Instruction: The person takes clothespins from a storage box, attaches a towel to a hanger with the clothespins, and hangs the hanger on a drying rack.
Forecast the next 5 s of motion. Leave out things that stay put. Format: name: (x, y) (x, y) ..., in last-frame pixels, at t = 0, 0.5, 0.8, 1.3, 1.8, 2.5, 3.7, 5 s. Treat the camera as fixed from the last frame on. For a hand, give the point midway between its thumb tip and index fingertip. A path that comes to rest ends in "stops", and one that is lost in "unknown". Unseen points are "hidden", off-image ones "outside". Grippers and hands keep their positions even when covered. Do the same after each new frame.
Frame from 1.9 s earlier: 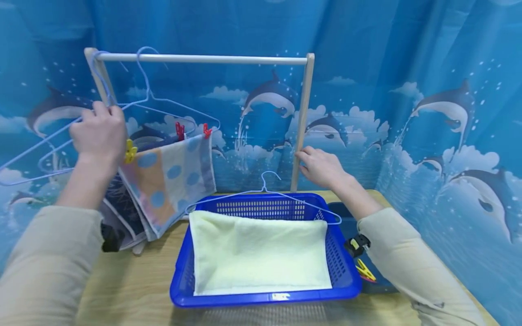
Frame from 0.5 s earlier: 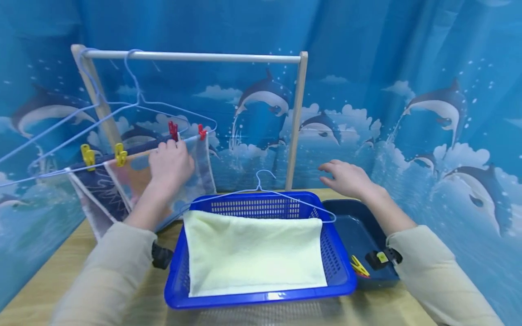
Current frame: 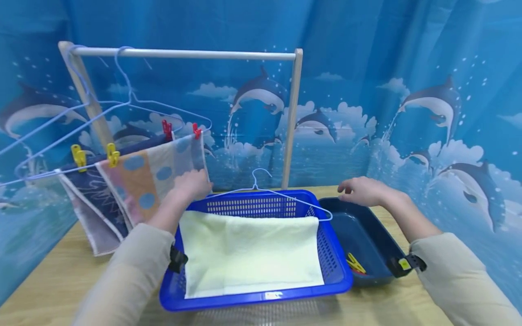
light blue wire hanger: (255, 189) (255, 189) (256, 190) (256, 176) stops
yellow clothespin: (356, 264) (356, 264) (356, 264) (356, 264) (356, 264) hidden (342, 239) (342, 242)
left hand: (206, 179) (213, 195) (215, 198) (216, 187) stops
right hand: (336, 195) (341, 209) (339, 217) (341, 225) (344, 239) (343, 258) (341, 240) (339, 248)

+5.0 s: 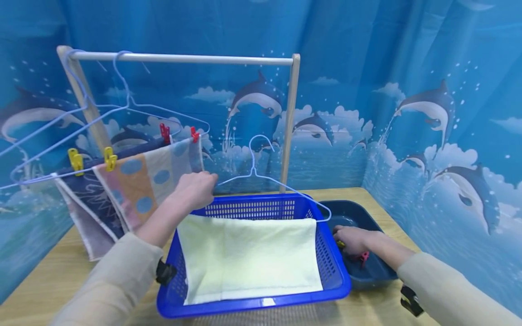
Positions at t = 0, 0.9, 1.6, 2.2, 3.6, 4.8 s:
pale yellow towel: (250, 258) (250, 258) (249, 258) (250, 249) (248, 230) (250, 225)
light blue wire hanger: (254, 176) (253, 175) (253, 174) (256, 167) (251, 156) (252, 152)
yellow clothespin: (340, 244) hidden hidden (337, 225) (324, 184) (310, 190)
left hand: (213, 191) (211, 192) (211, 190) (212, 186) (207, 176) (208, 171)
right hand: (337, 251) (336, 245) (338, 232) (336, 226) (325, 182) (314, 190)

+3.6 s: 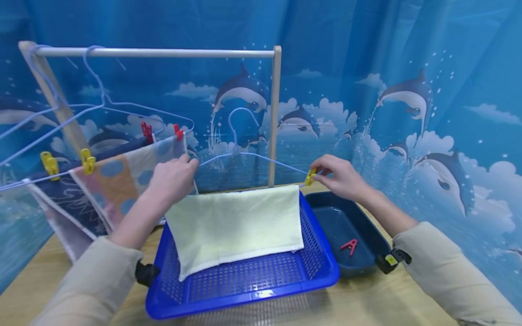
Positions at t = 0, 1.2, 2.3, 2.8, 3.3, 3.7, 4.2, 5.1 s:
pale yellow towel: (237, 226) (239, 222) stops
yellow clothespin: (310, 177) (297, 184) (295, 173) (297, 175) (297, 177) (296, 178) stops
right hand: (311, 175) (301, 184) (299, 180) (310, 177) (322, 189) (332, 211) (336, 211) (339, 233)

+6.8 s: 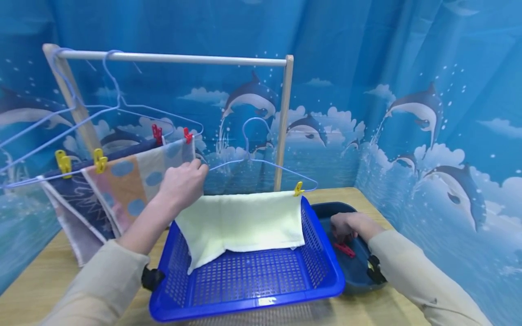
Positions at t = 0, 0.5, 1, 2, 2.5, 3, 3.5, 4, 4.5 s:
light blue wire hanger: (248, 159) (248, 160) (249, 160) (248, 159) (246, 158) (247, 158) (247, 157) (247, 150) (250, 146)
yellow clothespin: (299, 188) (298, 189) (299, 189) (299, 189) (299, 189) (298, 189) (299, 188) (303, 183) (309, 178)
red clothespin: (344, 249) (343, 239) (341, 231) hidden hidden hidden (317, 176) (256, 184) (213, 190)
right hand: (339, 241) (336, 230) (340, 225) (333, 208) (333, 187) (332, 174) (307, 177) (254, 187) (211, 187)

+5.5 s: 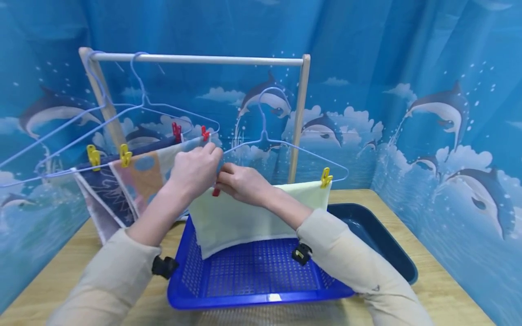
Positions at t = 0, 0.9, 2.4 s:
pale yellow towel: (254, 217) (232, 196) (172, 179)
light blue wire hanger: (264, 139) (230, 115) (169, 94)
yellow clothespin: (326, 177) (299, 151) (228, 123)
red clothespin: (217, 189) (188, 169) (130, 157)
left hand: (216, 164) (178, 145) (116, 123)
right hand: (214, 185) (284, 181) (290, 162)

